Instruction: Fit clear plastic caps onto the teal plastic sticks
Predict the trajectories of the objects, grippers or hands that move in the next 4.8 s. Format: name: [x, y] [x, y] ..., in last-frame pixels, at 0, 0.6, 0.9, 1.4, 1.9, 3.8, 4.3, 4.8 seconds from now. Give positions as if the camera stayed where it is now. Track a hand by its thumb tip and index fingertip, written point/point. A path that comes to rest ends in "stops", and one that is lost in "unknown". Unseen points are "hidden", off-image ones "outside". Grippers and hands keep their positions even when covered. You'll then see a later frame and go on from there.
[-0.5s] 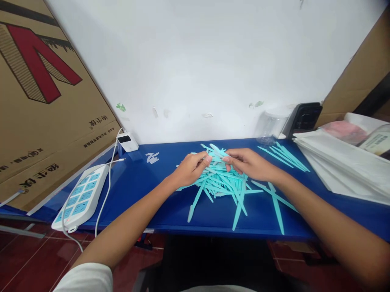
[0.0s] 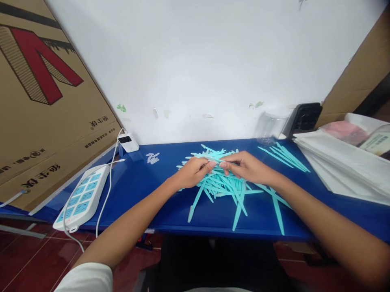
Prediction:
bunch of teal plastic sticks: [219, 163] [222, 159] [221, 157] [231, 146] [218, 155] [237, 141] [271, 141] [282, 146]
bunch of clear plastic caps: hidden hidden hidden hidden hidden [202, 146] [194, 146] [196, 146]
left hand: [217, 164]/[208, 175] [211, 157]/[200, 167] [207, 152]/[197, 164] [202, 149]/[192, 163] [204, 149]/[197, 164] [197, 143]/[191, 157] [192, 143]/[186, 155] [193, 144]/[187, 156]
right hand: [220, 166]/[226, 176] [223, 160]/[227, 165] [225, 160]/[227, 165] [232, 146]/[232, 152] [225, 155]/[217, 154] [244, 137]/[243, 141] [281, 137]/[281, 141] [274, 139]/[281, 145]

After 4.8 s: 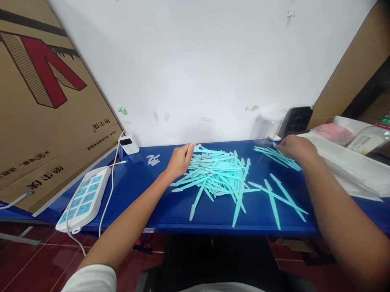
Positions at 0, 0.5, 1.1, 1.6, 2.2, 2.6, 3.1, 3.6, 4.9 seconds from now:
teal plastic stick: [273, 204] [273, 204] [273, 204] [273, 204] [273, 204] [273, 204] [272, 183] [270, 163] [224, 149]
teal plastic stick: [278, 197] [278, 197] [278, 197] [278, 197] [278, 197] [278, 197] [275, 181] [272, 166] [224, 152]
teal plastic stick: [288, 196] [288, 196] [288, 196] [288, 196] [288, 196] [288, 196] [281, 179] [274, 162] [223, 146]
teal plastic stick: hidden [223, 162] [223, 164] [223, 163] [276, 150] hidden hidden hidden hidden
bunch of clear plastic caps: [197, 147] [205, 151] [206, 151] [206, 151] [161, 158] [160, 161] hidden hidden hidden
left hand: [194, 145]/[188, 156] [204, 150]/[195, 161] [205, 151]/[196, 162] [203, 149]/[194, 161] [162, 153]/[156, 157] [163, 151]/[156, 154] [167, 151]/[161, 154] [178, 149]/[174, 152] [192, 142]/[184, 155]
right hand: [270, 140]/[276, 145] [226, 161]/[233, 168] [227, 163]/[234, 168] [231, 166]/[235, 169] [271, 153]/[279, 154] [266, 164]/[288, 172] unknown

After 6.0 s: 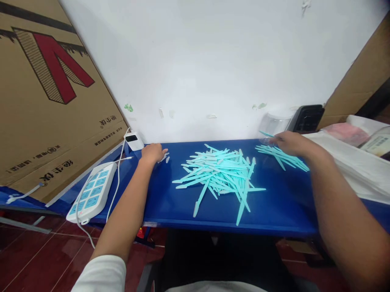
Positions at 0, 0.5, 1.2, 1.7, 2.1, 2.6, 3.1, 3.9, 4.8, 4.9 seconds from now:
teal plastic stick: hidden [221, 152] [266, 142] hidden hidden hidden hidden hidden hidden hidden
bunch of teal plastic sticks: hidden hidden hidden hidden hidden hidden [219, 150] [223, 144] [228, 144] [221, 148]
left hand: [166, 150]/[160, 153] [209, 154]/[211, 151] [184, 142]/[182, 146] [171, 150]/[168, 151] [205, 157]/[201, 154] [206, 152]/[203, 151] [205, 152]/[203, 150] [206, 151]/[201, 161] [190, 143]/[190, 144] [202, 146]/[203, 143]
right hand: [271, 140]/[271, 146] [229, 153]/[225, 162] [265, 144]/[269, 150] unknown

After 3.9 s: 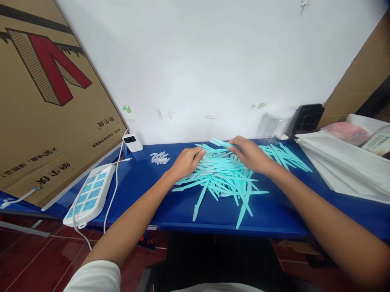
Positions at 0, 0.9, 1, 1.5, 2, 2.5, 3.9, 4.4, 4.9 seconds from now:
bunch of teal plastic sticks: [223, 144] [228, 144] [221, 149] [215, 152] [215, 151] [216, 150] hidden hidden hidden
left hand: [205, 152]/[201, 161] [190, 144]/[189, 144] [202, 147]/[202, 143] [209, 150]/[211, 149] [208, 147]/[205, 155] [207, 146]/[203, 158] [180, 144]/[181, 147] [175, 146]/[174, 149] [171, 149]/[169, 150]
right hand: [229, 147]/[228, 150] [236, 146]/[234, 149] [231, 150]/[228, 151] [222, 155]/[216, 152] [221, 154]/[216, 153] [222, 152]/[218, 155] unknown

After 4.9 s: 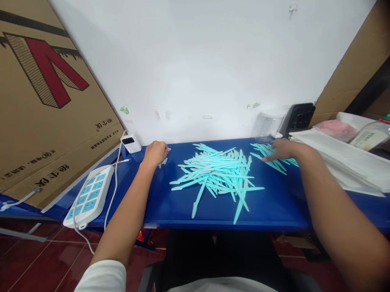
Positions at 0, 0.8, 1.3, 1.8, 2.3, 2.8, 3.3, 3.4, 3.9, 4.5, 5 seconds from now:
left hand: [169, 149]/[167, 150] [167, 152]/[163, 152] [176, 151]/[173, 150] [182, 152]/[181, 152] [205, 151]/[204, 154] [207, 151]/[203, 158] [203, 147]/[197, 160] [204, 148]/[199, 160] [204, 149]/[194, 162] [202, 148]/[191, 160] [199, 144]/[189, 157]
right hand: [263, 159]/[273, 153] [229, 155]/[247, 166] [219, 167]/[217, 156] [218, 161]/[220, 162] [219, 155]/[224, 157] [214, 156]/[219, 162] [214, 152]/[219, 159] [214, 153]/[220, 159] [210, 158]/[217, 165] [212, 160]/[222, 163] [209, 159]/[219, 162]

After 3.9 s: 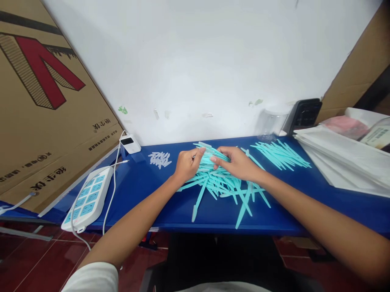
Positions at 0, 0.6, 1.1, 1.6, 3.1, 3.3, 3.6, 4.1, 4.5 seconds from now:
bunch of teal plastic sticks: [214, 155] [213, 158] [212, 155] [225, 140] hidden hidden hidden hidden hidden
teal plastic stick: hidden hidden hidden hidden hidden hidden [270, 131] [222, 158] [220, 161]
left hand: [204, 150]/[194, 162] [202, 148]/[191, 160] [199, 143]/[188, 157] [170, 131]/[169, 148] [166, 150]/[160, 154] [165, 151]/[159, 155] [165, 149]/[159, 152] [211, 155]/[204, 165] [212, 156]/[204, 168]
right hand: [210, 158]/[218, 166] [212, 161]/[224, 164] [209, 160]/[220, 163] [225, 142]/[232, 147] unknown

